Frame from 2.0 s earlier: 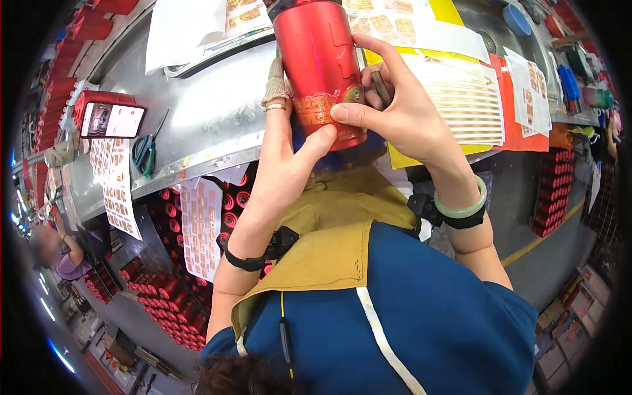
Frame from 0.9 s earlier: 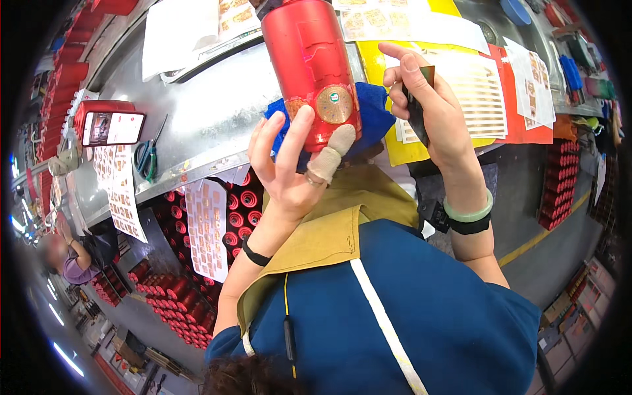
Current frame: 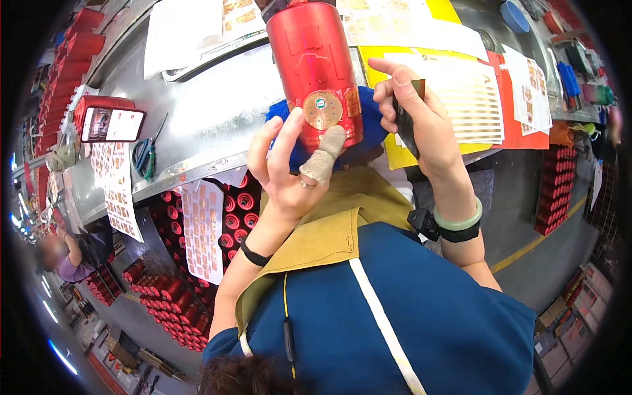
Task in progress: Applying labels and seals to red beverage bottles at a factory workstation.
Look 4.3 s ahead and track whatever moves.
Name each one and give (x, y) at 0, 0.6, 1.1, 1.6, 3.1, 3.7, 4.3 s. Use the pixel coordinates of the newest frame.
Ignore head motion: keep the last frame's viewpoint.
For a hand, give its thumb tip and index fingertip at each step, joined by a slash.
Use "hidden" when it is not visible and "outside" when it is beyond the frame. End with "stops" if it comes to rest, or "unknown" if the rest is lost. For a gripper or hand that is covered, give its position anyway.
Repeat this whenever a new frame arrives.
dark flat scraper: (408, 115) (401, 110) (396, 108) (399, 106) (387, 101) (388, 103) (379, 110)
left hand: (331, 138)/(333, 129) (347, 141)/(275, 82) (329, 136)/(298, 95) (328, 135)/(294, 85) (322, 134)/(294, 87) (323, 134)/(298, 86) (329, 137)/(297, 92)
right hand: (395, 72)/(369, 65) (366, 110)/(365, 77) (355, 111)/(362, 78) (357, 109)/(365, 74) (342, 118)/(352, 72) (342, 121)/(355, 75) (328, 132)/(356, 74)

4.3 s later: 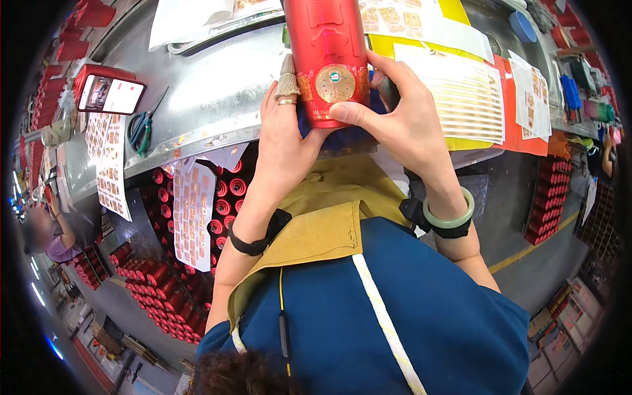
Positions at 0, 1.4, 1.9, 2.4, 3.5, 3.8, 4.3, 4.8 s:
dark flat scraper: (387, 94) (398, 88) (398, 88) (402, 86) (415, 102) (405, 95) stops
left hand: (333, 119)/(305, 71) (361, 122)/(296, 51) (344, 99)/(297, 42) (341, 88)/(302, 47) (334, 120)/(332, 88) (337, 124)/(277, 60) (350, 102)/(295, 45) (343, 90)/(287, 50)
right hand: (335, 110)/(367, 59) (363, 76)/(363, 58) (351, 99)/(360, 58) (374, 75)/(363, 59) (391, 73)/(373, 63) (373, 83)/(367, 65) (370, 83)/(365, 65) (374, 80)/(365, 65)

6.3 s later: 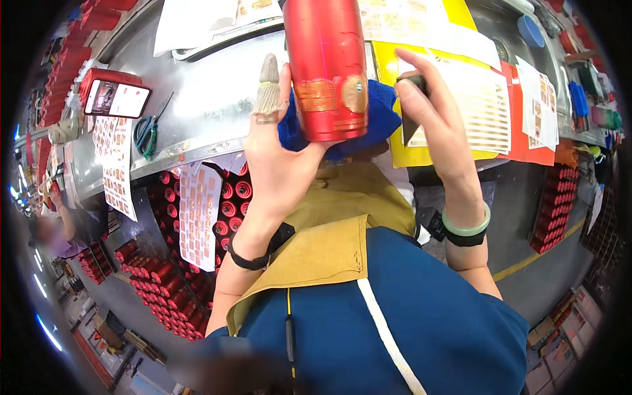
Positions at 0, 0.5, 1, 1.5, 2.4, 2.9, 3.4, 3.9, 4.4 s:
dark flat scraper: (411, 104) (350, 108) (332, 70) (424, 12) (327, 95) (330, 69) (321, 124) (442, 33) (324, 145)
left hand: (334, 130)/(284, 65) (343, 130)/(288, 62) (343, 127)/(287, 65) (336, 132)/(307, 81) (335, 126)/(299, 85) (331, 133)/(292, 83) (337, 133)/(301, 79) (341, 132)/(360, 85) (332, 132)/(298, 84)
right hand: (395, 89)/(397, 60) (378, 111)/(359, 96) (373, 89)/(344, 75) (429, 20)/outside (373, 104)/(350, 99) (355, 71)/(334, 61) (362, 124)/(339, 124) (447, 35)/(458, 8) (363, 126)/(342, 122)

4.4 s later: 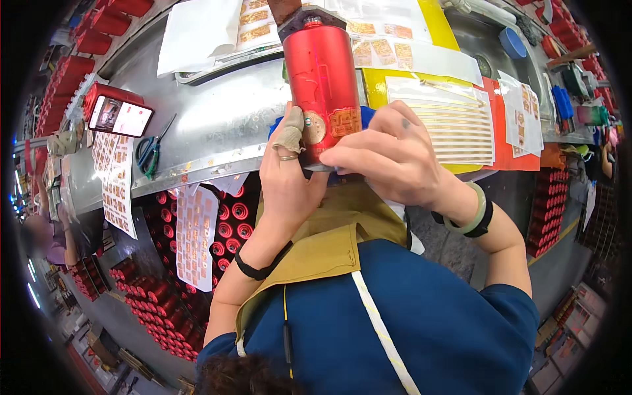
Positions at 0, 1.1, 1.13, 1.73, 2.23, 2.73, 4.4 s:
dark flat scraper: (321, 167) (336, 78) (331, 95) (353, 69) (359, 116) (347, 154) (407, 105)
left hand: (326, 154)/(295, 111) (318, 156)/(289, 106) (319, 156)/(289, 106) (322, 151)/(289, 104) (332, 153)/(289, 98) (327, 153)/(288, 99) (329, 153)/(341, 138)
right hand: (354, 149)/(336, 146) (369, 84)/(353, 76) (365, 108)/(347, 103) (374, 82)/(361, 73) (381, 114)/(366, 107) (373, 156)/(358, 149) (412, 104)/(419, 81)

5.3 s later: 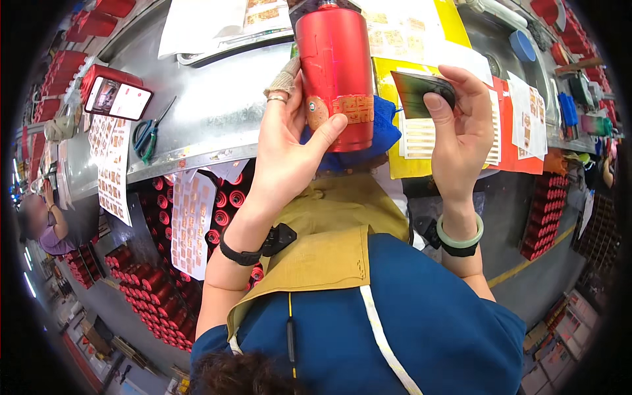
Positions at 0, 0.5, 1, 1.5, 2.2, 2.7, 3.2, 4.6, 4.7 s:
dark flat scraper: (422, 93) (336, 114) (342, 67) (323, 159) (349, 73) (327, 149) (378, 32) (390, 151) (396, 146)
left hand: (345, 117)/(302, 60) (349, 166)/(296, 74) (332, 138)/(298, 82) (330, 144)/(295, 82) (335, 138)/(306, 79) (341, 138)/(309, 86) (343, 143)/(301, 83) (325, 141)/(313, 124) (322, 141)/(307, 116)
right hand: (428, 95)/(441, 69) (366, 136)/(348, 125) (379, 71)/(359, 66) (359, 140)/(343, 142) (369, 85)/(347, 75) (367, 134)/(350, 132) (386, 40)/(381, 24) (392, 142)/(393, 131) (396, 141)/(394, 128)

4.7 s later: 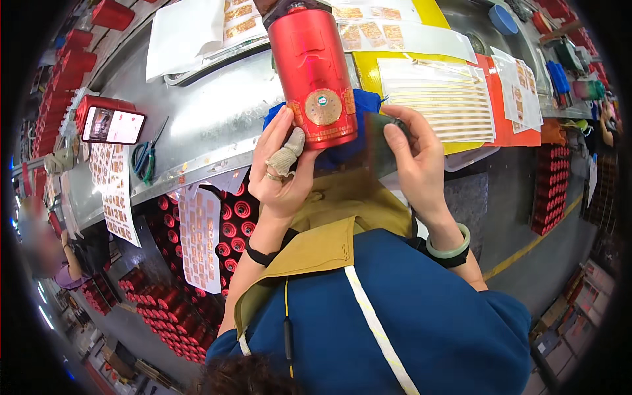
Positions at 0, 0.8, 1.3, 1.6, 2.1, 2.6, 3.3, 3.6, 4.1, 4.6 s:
dark flat scraper: (385, 136) (378, 123) (437, 99) hidden hidden hidden (350, 25) (348, 18) (351, 19) (366, 17)
gold Chinese character decal: hidden hidden hidden (514, 74) (512, 63) (480, 56) (319, 58) stops
left hand: (312, 141)/(293, 118) (318, 142)/(309, 126) (300, 148)/(295, 135) (307, 155)/(258, 106) (308, 145)/(276, 94) (330, 141)/(275, 77) (328, 91)/(278, 47) (328, 81)/(289, 43) (325, 73)/(295, 51) (295, 67)/(282, 44)
right hand: (384, 131)/(382, 118) (336, 137)/(357, 119) (412, 95)/(422, 96) (512, 66)/(514, 64) (509, 53)/(509, 49) (447, 23)/(450, 20) (325, 35)/(311, 24) (316, 31)/(309, 21) (314, 28)/(311, 16) (329, 20)/(325, 9)

